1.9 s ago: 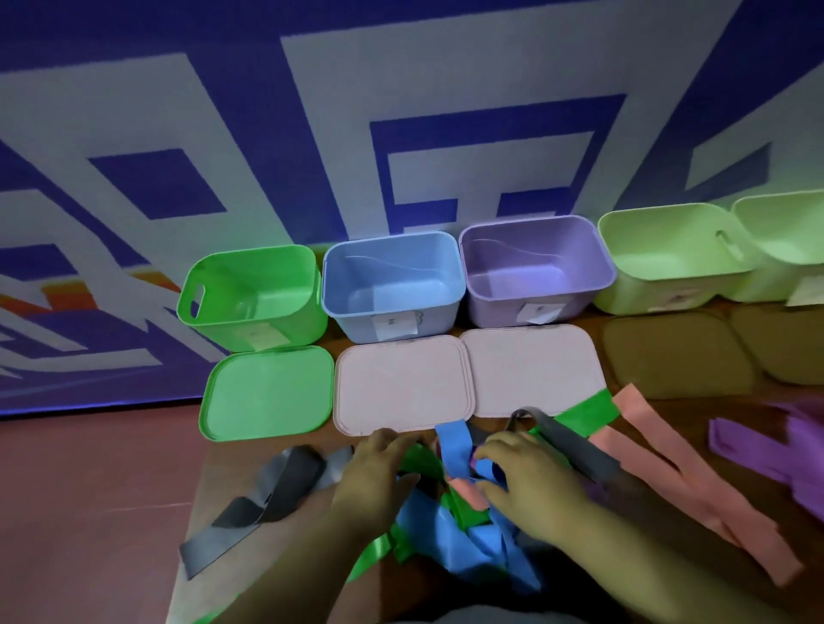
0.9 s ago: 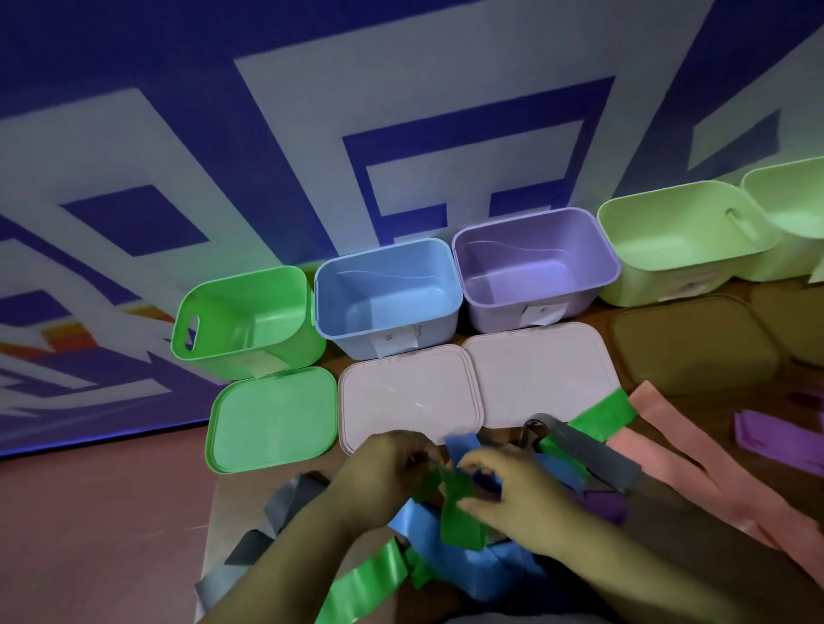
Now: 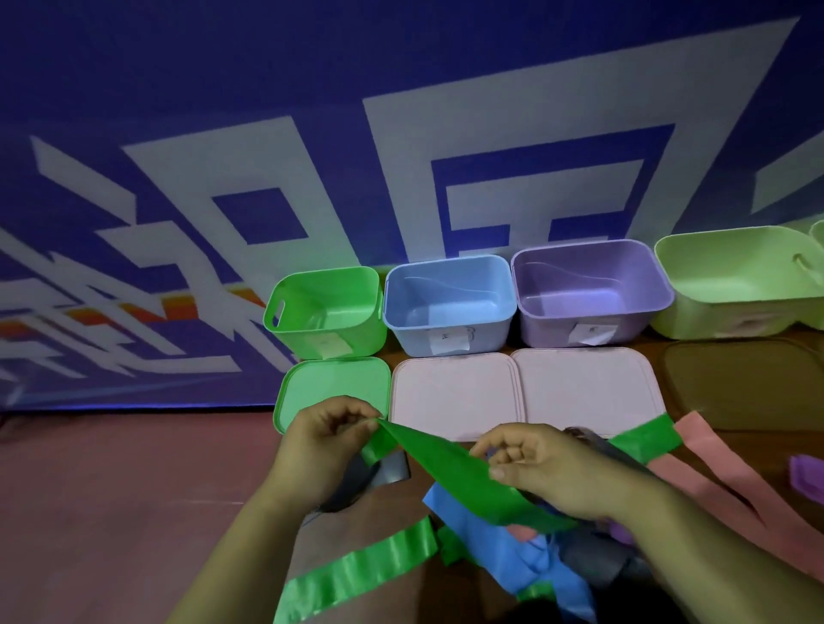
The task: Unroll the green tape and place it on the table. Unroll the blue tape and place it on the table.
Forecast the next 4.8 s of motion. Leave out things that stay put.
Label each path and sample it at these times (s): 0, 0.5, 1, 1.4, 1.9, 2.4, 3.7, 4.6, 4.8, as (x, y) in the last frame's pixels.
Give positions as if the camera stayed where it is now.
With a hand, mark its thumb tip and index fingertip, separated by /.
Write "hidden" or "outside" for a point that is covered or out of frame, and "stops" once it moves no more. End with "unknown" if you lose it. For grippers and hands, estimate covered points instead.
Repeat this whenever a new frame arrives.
green band: (461, 475) (382, 542) (346, 571) (360, 567) (382, 557) stops
gray band: (592, 440) (592, 440) (592, 440) (592, 440) (592, 440) (592, 440) (616, 454) (519, 423) (439, 447)
left hand: (372, 428)/(379, 427) (270, 542)/(277, 537) (242, 606)/(257, 588) (303, 613)/(309, 584) (436, 545)/(438, 512) (556, 498)/(543, 469) (561, 434)/(570, 427) (436, 422)/(448, 422) (352, 452)/(363, 451)
right hand: (489, 474)/(472, 459) (401, 514)/(387, 509) (369, 524)/(357, 528) (397, 543)/(390, 524) (547, 549)/(543, 521) (671, 533)/(665, 503) (663, 488)/(659, 472) (584, 417)/(573, 399) (492, 434)/(481, 420)

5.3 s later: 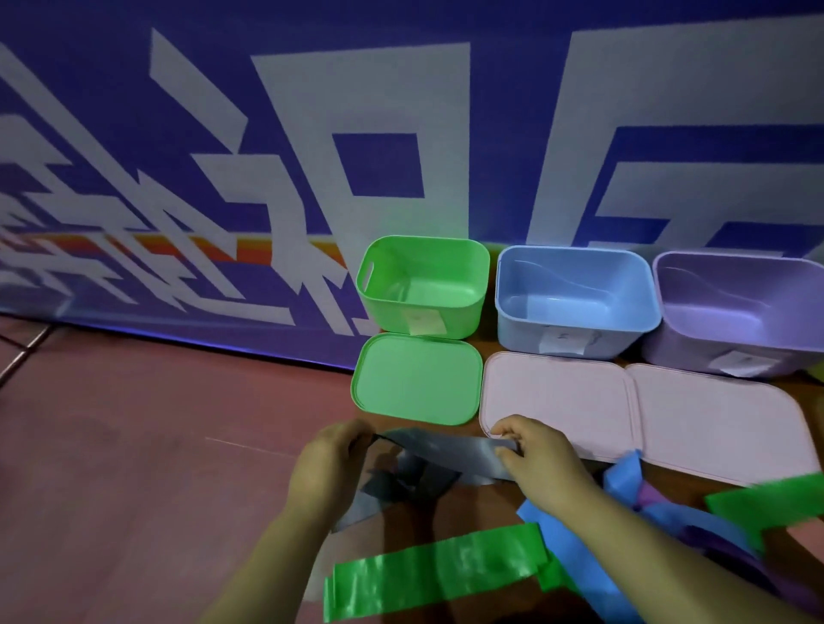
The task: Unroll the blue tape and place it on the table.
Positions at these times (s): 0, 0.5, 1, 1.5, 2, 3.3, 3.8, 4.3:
gray band: (726, 608) (726, 608) (726, 608) (726, 608) outside outside outside (600, 510)
left hand: (364, 442)/(374, 440) (425, 470)/(421, 453) (547, 515)/(546, 482) (701, 605)/(702, 572) outside/(741, 593) outside outside (521, 517)/(542, 511)
right hand: (503, 451)/(493, 436) (531, 478)/(529, 453) (689, 569)/(687, 538) outside outside outside outside (684, 490)/(683, 478)

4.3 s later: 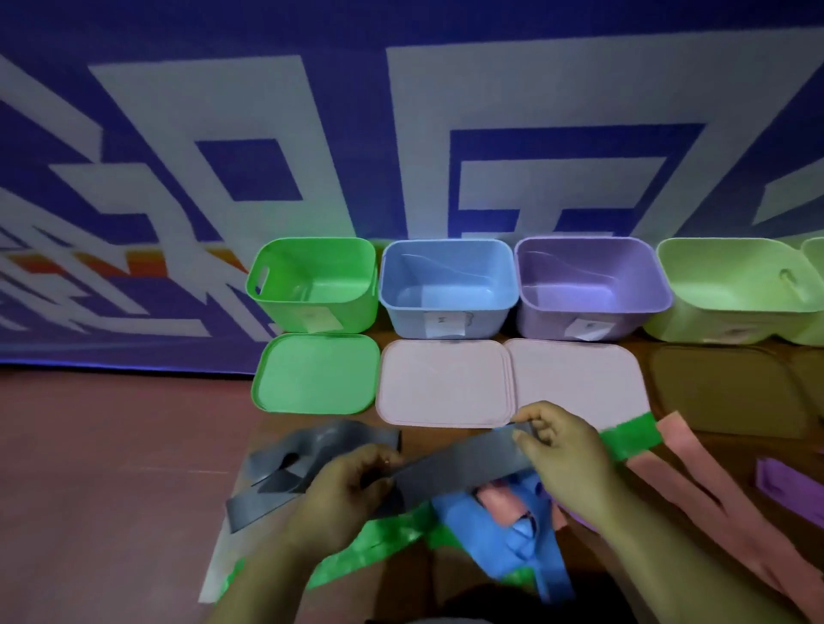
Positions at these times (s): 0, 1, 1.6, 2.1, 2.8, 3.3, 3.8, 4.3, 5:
gray band: (457, 467) (319, 445) stops
green band: (630, 437) (630, 437) (630, 437) (630, 437) (630, 421) (654, 404) (505, 441) (313, 524) (344, 522)
left hand: (385, 484)/(400, 475) (307, 448)/(318, 426) (457, 485)/(462, 455) (584, 453)/(583, 427) (603, 438)/(629, 406) (584, 413)/(618, 395) (449, 480)/(456, 459) (269, 545)/(282, 527) (338, 547)/(352, 505)
right hand: (517, 438)/(510, 428) (420, 448)/(418, 432) (554, 495)/(544, 474) (669, 466)/(658, 448) (664, 418)/(652, 408) (694, 396)/(683, 389) (535, 393)/(529, 390) (382, 479)/(376, 476) (460, 546)/(454, 520)

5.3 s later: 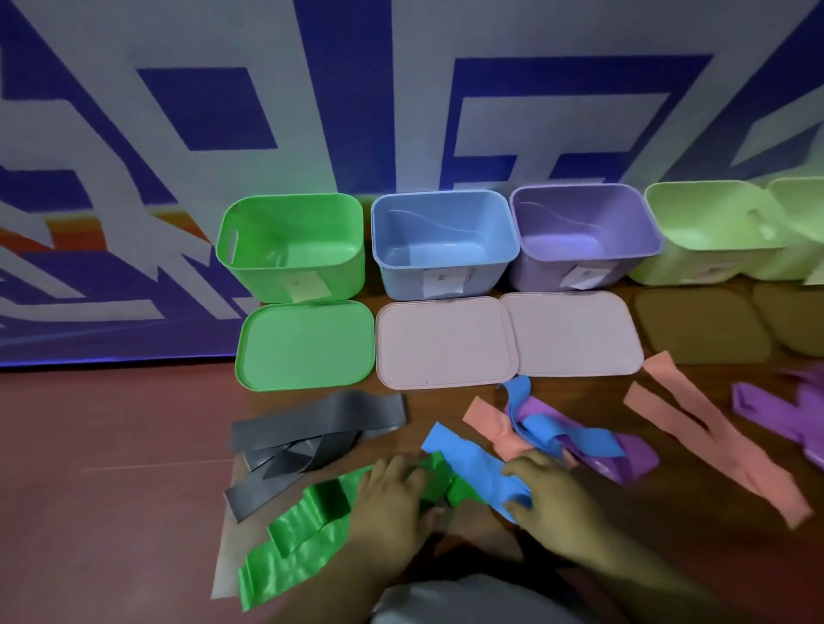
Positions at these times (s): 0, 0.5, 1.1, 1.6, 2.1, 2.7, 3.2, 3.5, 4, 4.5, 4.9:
green band: (453, 485) (453, 485) (521, 492) (512, 465) (409, 421) (361, 498) (361, 495) (403, 498) stops
blue band: (474, 464) (476, 470) (506, 451) (474, 435) (474, 435) (474, 435) (474, 435) (474, 435) (474, 435) (496, 451) (503, 457)
left hand: (442, 520)/(435, 480) (464, 521)/(454, 506) (480, 499)/(476, 494) (504, 451)/(504, 459) (391, 431)/(402, 416) (275, 523)/(286, 518) (282, 523)/(290, 480) (329, 498)/(328, 457) (426, 462)/(427, 414) (471, 447)/(475, 415) (464, 446)/(470, 434)
right hand: (514, 509)/(507, 479) (528, 528)/(513, 482) (552, 464)/(537, 429) (531, 486)/(517, 424) (481, 438)/(470, 413) (403, 479)/(395, 469) (402, 478)/(390, 450) (447, 475)/(440, 445) (508, 487)/(504, 446) (527, 473)/(518, 433) (544, 472)/(540, 461)

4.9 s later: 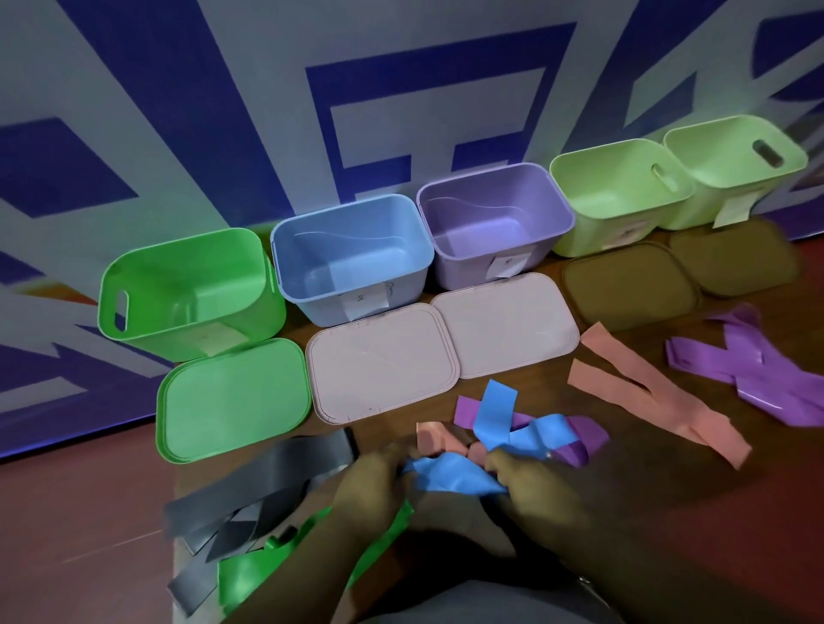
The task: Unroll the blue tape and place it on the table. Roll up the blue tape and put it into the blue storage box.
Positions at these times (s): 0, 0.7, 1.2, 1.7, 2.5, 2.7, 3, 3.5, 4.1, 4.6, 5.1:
blue band: (453, 475) (438, 472) (547, 446) (651, 389) (820, 341) outside (803, 329) (791, 326) stops
blue band: (538, 436) (538, 436) (538, 436) (538, 436) (538, 436) (538, 436) (538, 436) (538, 436) (538, 436) (529, 443) (580, 395)
left hand: (413, 473)/(418, 458) (370, 469)/(374, 467) (479, 413)/(483, 413) (614, 363)/(623, 354) (806, 276)/outside outside (805, 267)/(804, 254) (723, 327)/(703, 309) (510, 452)/(493, 423) (500, 451)/(485, 415) (539, 412)/(546, 395)
right hand: (494, 484)/(490, 471) (502, 467)/(493, 449) (635, 433)/(634, 411) (765, 390)/(770, 374) outside outside outside (799, 346)/(788, 327) (577, 431)/(556, 405) (567, 426)/(546, 413) (603, 366)/(589, 353)

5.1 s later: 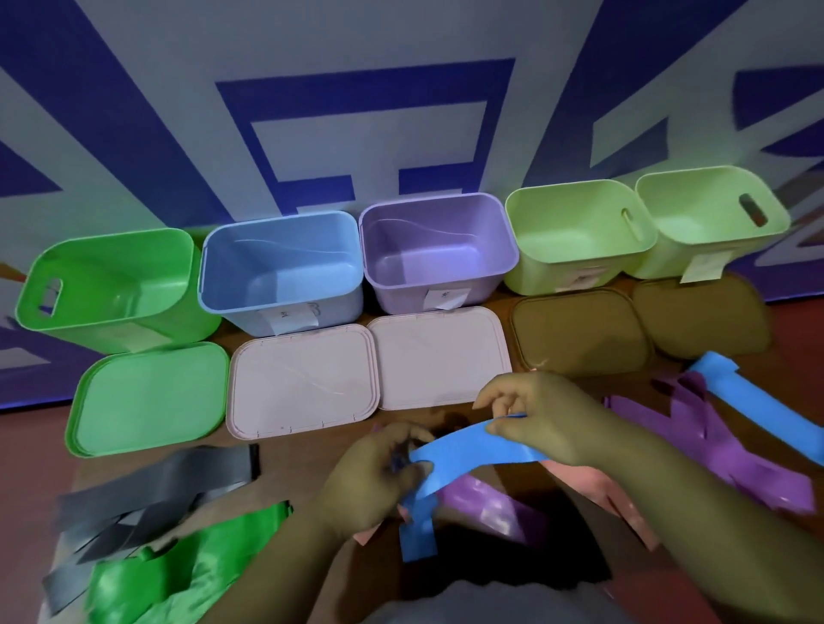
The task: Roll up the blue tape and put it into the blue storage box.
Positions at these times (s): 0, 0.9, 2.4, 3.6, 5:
blue band: (474, 452) (725, 394) (773, 397) stops
blue band: (417, 528) (417, 528) (453, 463) (451, 454) outside
left hand: (422, 464)/(430, 449) (679, 369)/(700, 370) (448, 451)/(450, 430) (438, 457)/(448, 448) (750, 340)/(770, 345)
right hand: (490, 427)/(477, 412) (806, 397)/(823, 382) (547, 464)/(531, 443) (475, 415)/(452, 395) outside

